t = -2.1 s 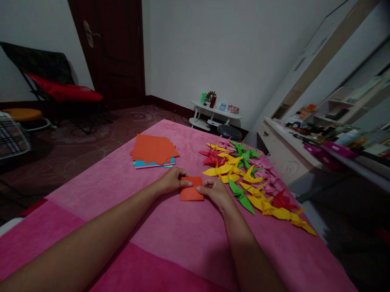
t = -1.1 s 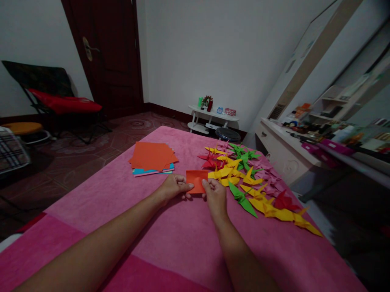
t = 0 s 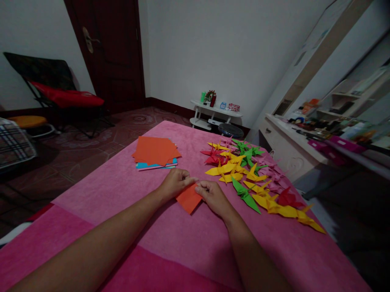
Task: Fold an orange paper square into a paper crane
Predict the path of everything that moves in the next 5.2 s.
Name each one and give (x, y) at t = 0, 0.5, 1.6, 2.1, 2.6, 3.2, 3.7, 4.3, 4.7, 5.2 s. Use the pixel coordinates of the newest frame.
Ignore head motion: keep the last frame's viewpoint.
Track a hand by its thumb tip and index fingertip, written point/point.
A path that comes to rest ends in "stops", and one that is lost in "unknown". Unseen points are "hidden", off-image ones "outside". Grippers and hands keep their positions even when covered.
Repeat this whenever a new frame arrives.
folded orange paper: (190, 198) (191, 193) (196, 185) (196, 183) (197, 183) (191, 166) (195, 182) (202, 199) (197, 196) (197, 196)
left hand: (197, 179)/(183, 185) (196, 172)/(181, 180) (193, 170)/(193, 176) (195, 175)/(192, 178) (195, 176)/(191, 182) (189, 169)/(183, 168) (179, 168)/(184, 162) (192, 227)/(201, 212) (196, 224)/(201, 216) (197, 221)/(203, 218)
right hand: (196, 188)/(203, 195) (198, 180)/(205, 192) (207, 176)/(209, 187) (211, 173)/(207, 183) (208, 174)/(210, 170) (199, 185)/(193, 173) (216, 185)/(204, 188) (221, 209)/(209, 210) (211, 197)/(208, 199) (210, 193)/(208, 192)

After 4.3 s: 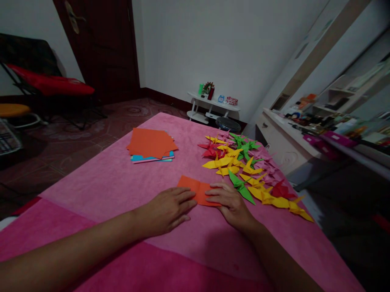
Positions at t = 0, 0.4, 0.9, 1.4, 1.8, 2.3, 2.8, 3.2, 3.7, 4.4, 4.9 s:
folded orange paper: (199, 191) (194, 189) (194, 188) (194, 189) (194, 187) (198, 187) (204, 190) (204, 190) (204, 190) (200, 167) (193, 165)
left hand: (189, 218)/(198, 204) (192, 215)/(198, 208) (193, 213)/(199, 210) (192, 214)/(198, 212) (197, 218)/(201, 208) (200, 199)/(201, 198) (200, 199)/(207, 197) (200, 200)/(207, 198) (200, 201)/(203, 203) (194, 174)/(187, 169) (193, 173)/(191, 171)
right hand: (218, 201)/(206, 202) (207, 189)/(204, 192) (207, 185)/(205, 184) (205, 186)/(204, 180) (205, 186)/(204, 180) (204, 186)/(205, 182) (214, 189)/(210, 186) (216, 192)/(214, 188) (216, 190)/(212, 186) (207, 171)/(210, 175) (200, 172)/(202, 174)

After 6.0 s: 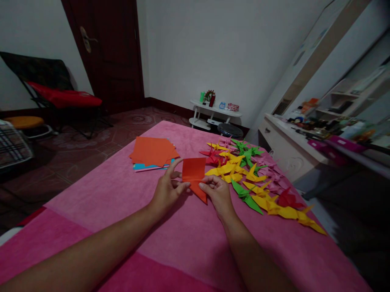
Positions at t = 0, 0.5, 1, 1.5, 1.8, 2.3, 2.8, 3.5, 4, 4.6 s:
folded orange paper: (195, 176) (194, 176) (193, 176) (193, 176) (194, 176) (193, 176) (194, 177) (186, 181) (190, 181) (177, 170)
left hand: (190, 182)/(180, 160) (192, 185)/(190, 181) (191, 186)/(189, 189) (193, 186)/(189, 191) (191, 186)/(190, 190) (193, 187)/(189, 191) (189, 181)/(180, 169) (193, 187)/(192, 181) (191, 186)/(188, 191) (185, 175)/(181, 185)

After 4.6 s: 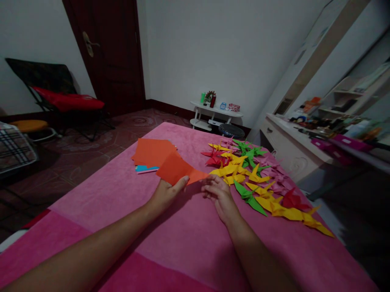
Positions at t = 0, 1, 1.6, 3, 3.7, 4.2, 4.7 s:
folded orange paper: (180, 171) (183, 174) (195, 184) (193, 172) (191, 203) (187, 202) (189, 206)
left hand: (188, 176)/(183, 186) (192, 181)/(185, 192) (191, 182)/(181, 192) (189, 175)/(195, 181) (182, 194)/(194, 191) (187, 193)/(198, 191) (179, 223)/(187, 218)
right hand: (204, 185)/(207, 179) (213, 177)/(215, 189) (202, 185)/(202, 187) (201, 180)/(202, 185) (203, 195)/(200, 190) (198, 210)/(191, 213) (204, 214)/(197, 218)

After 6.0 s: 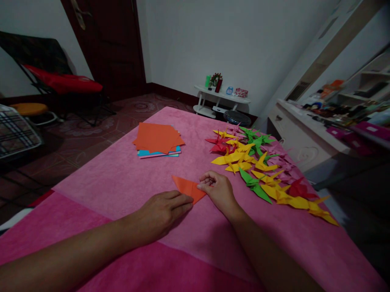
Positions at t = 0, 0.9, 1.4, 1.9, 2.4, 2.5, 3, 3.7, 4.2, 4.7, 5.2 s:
folded orange paper: (191, 190) (191, 188) (199, 189) (200, 190) (199, 191) (200, 191) (200, 193) (196, 166) (203, 173) (201, 183) (199, 188)
left hand: (185, 213)/(194, 207) (195, 208)/(197, 207) (197, 201)/(202, 200) (198, 200)/(201, 202) (195, 205)/(196, 209) (197, 203)/(198, 207) (197, 201)/(195, 184) (204, 163)/(194, 170) (210, 171)/(205, 176) (213, 175)/(210, 175) (208, 170)/(202, 176)
right hand: (200, 185)/(200, 181) (199, 186)/(200, 183) (205, 183)/(202, 182) (209, 188)/(207, 184) (210, 190)/(213, 186) (211, 190)/(212, 187) (214, 190)/(212, 187) (217, 169)/(216, 171) (216, 170)/(215, 182) (214, 175)/(217, 187) (210, 177)/(216, 189)

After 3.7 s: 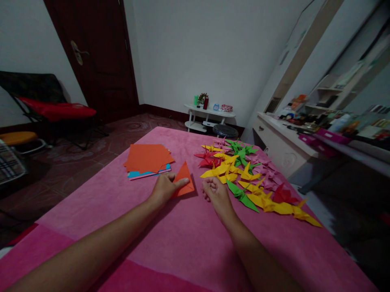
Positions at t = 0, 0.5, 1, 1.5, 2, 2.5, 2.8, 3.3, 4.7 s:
folded orange paper: (183, 182) (189, 189) (187, 199) (185, 203) (194, 192) (188, 191) (186, 189) (198, 175) (196, 176)
left hand: (190, 179)/(182, 186) (195, 185)/(192, 190) (197, 189)/(196, 189) (193, 185)/(188, 191) (163, 162)/(167, 168) (194, 190)/(193, 195) (191, 187)/(181, 193) (187, 177)/(187, 183) (191, 182)/(191, 190)
right hand: (202, 183)/(203, 185) (201, 184)/(201, 196) (199, 189)/(203, 200) (196, 192)/(202, 203) (205, 185)/(208, 197) (200, 186)/(201, 198) (197, 189)/(200, 202) (199, 187)/(197, 196) (189, 192)/(188, 198)

